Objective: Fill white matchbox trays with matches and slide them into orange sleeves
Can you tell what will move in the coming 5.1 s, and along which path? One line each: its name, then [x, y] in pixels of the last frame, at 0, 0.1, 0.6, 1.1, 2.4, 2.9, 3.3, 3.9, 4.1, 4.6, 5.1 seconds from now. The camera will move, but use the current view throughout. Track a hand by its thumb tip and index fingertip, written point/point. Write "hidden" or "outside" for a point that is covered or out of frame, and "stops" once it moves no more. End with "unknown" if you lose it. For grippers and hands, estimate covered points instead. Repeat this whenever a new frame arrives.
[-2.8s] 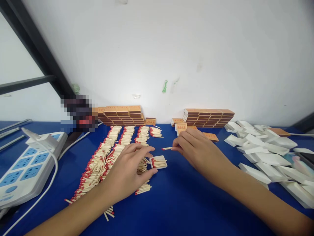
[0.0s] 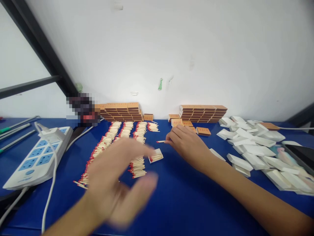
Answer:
white matchbox tray with matches: [156, 155] [156, 155] [156, 156] [155, 155] [151, 143] [156, 149] [156, 152] [155, 151] [154, 150] [150, 145] [151, 147]
right hand: [165, 141]/[169, 142] [165, 142]/[169, 142] [160, 150]/[163, 154] [159, 151]/[160, 153] [163, 143]/[165, 146] [162, 146]/[163, 148] [160, 133]/[161, 133] [157, 131]/[157, 132] [157, 132]/[158, 134] [154, 139]/[155, 142] [157, 144]/[158, 146]

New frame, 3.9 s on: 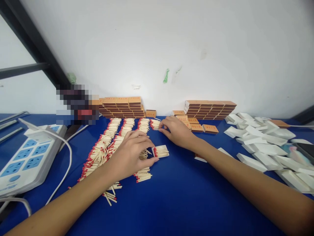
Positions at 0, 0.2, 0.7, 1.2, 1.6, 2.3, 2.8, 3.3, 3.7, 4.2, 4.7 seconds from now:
white matchbox tray with matches: [160, 151] [159, 150] [154, 144] [156, 146] [158, 148] [158, 150] [158, 148] [157, 147] [157, 149] [158, 150] [163, 160]
small bunch of matches: [155, 124] [155, 124] [155, 124] [155, 124] [155, 124] [155, 124] [155, 124] [155, 124] [155, 123] [156, 130] [155, 132]
left hand: [157, 159]/[156, 150] [157, 157]/[155, 149] [154, 149]/[151, 143] [154, 152]/[152, 145] [156, 154]/[153, 147] [156, 155]/[154, 148] [155, 154]/[154, 147] [155, 153]/[153, 146] [155, 154]/[153, 148] [156, 157]/[154, 150] [160, 166]/[160, 158]
right hand: [161, 129]/[161, 130] [161, 129]/[161, 131] [158, 138]/[160, 141] [162, 143]/[163, 145] [160, 136]/[160, 137] [163, 131]/[159, 130] [162, 132]/[164, 135] [158, 139]/[160, 141] [151, 127]/[156, 121] [158, 134]/[160, 130] [161, 141]/[163, 141]

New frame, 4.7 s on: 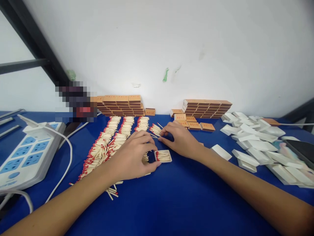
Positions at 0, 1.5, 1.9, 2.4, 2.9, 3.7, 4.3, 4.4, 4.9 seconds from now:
red-tipped match: hidden hidden hidden hidden hidden [158, 137] [157, 138] [156, 139] [157, 144]
left hand: [160, 162]/[160, 154] [159, 159]/[156, 153] [159, 158]/[157, 152] [158, 156]/[156, 150] stops
right hand: [161, 138]/[163, 138] [158, 136]/[157, 138] [157, 138]/[158, 140] [161, 140]/[162, 141] [167, 134]/[163, 134] [163, 135]/[165, 137] [158, 139]/[160, 140] [158, 139]/[160, 140] [160, 142]/[164, 144]

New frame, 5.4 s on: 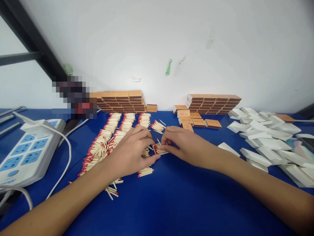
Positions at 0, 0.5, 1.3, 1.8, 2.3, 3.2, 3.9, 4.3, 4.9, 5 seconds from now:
right hand: [160, 147]/[166, 150] [158, 136]/[169, 145] [164, 147]/[167, 150] [168, 148]/[171, 150] [168, 146]/[170, 149] [170, 132]/[174, 134] [161, 134]/[162, 137] [164, 137]/[166, 139] [161, 148]/[164, 148] [161, 148]/[164, 149]

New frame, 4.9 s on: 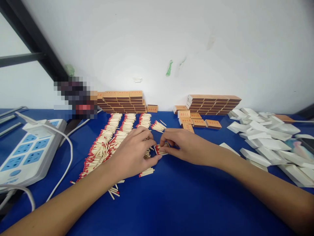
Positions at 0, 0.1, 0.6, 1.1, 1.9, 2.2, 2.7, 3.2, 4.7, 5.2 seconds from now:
right hand: [162, 148]/[164, 148] [162, 148]/[164, 149] [164, 149]/[168, 152] [167, 150]/[169, 152] [167, 149]/[166, 151] [165, 150]/[165, 152] [166, 150]/[168, 152] [166, 150]/[166, 153] [170, 123]/[172, 126] [162, 137]/[165, 138]

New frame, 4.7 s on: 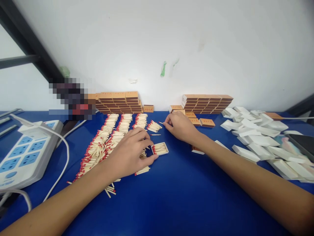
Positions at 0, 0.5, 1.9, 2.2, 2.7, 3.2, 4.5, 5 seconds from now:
right hand: [165, 122]/[167, 126] [157, 136]/[160, 138] [156, 132]/[153, 132] [156, 132]/[156, 134] [161, 135]/[163, 136] [162, 135]/[164, 136] [157, 147]/[157, 148] [160, 141]/[159, 140]

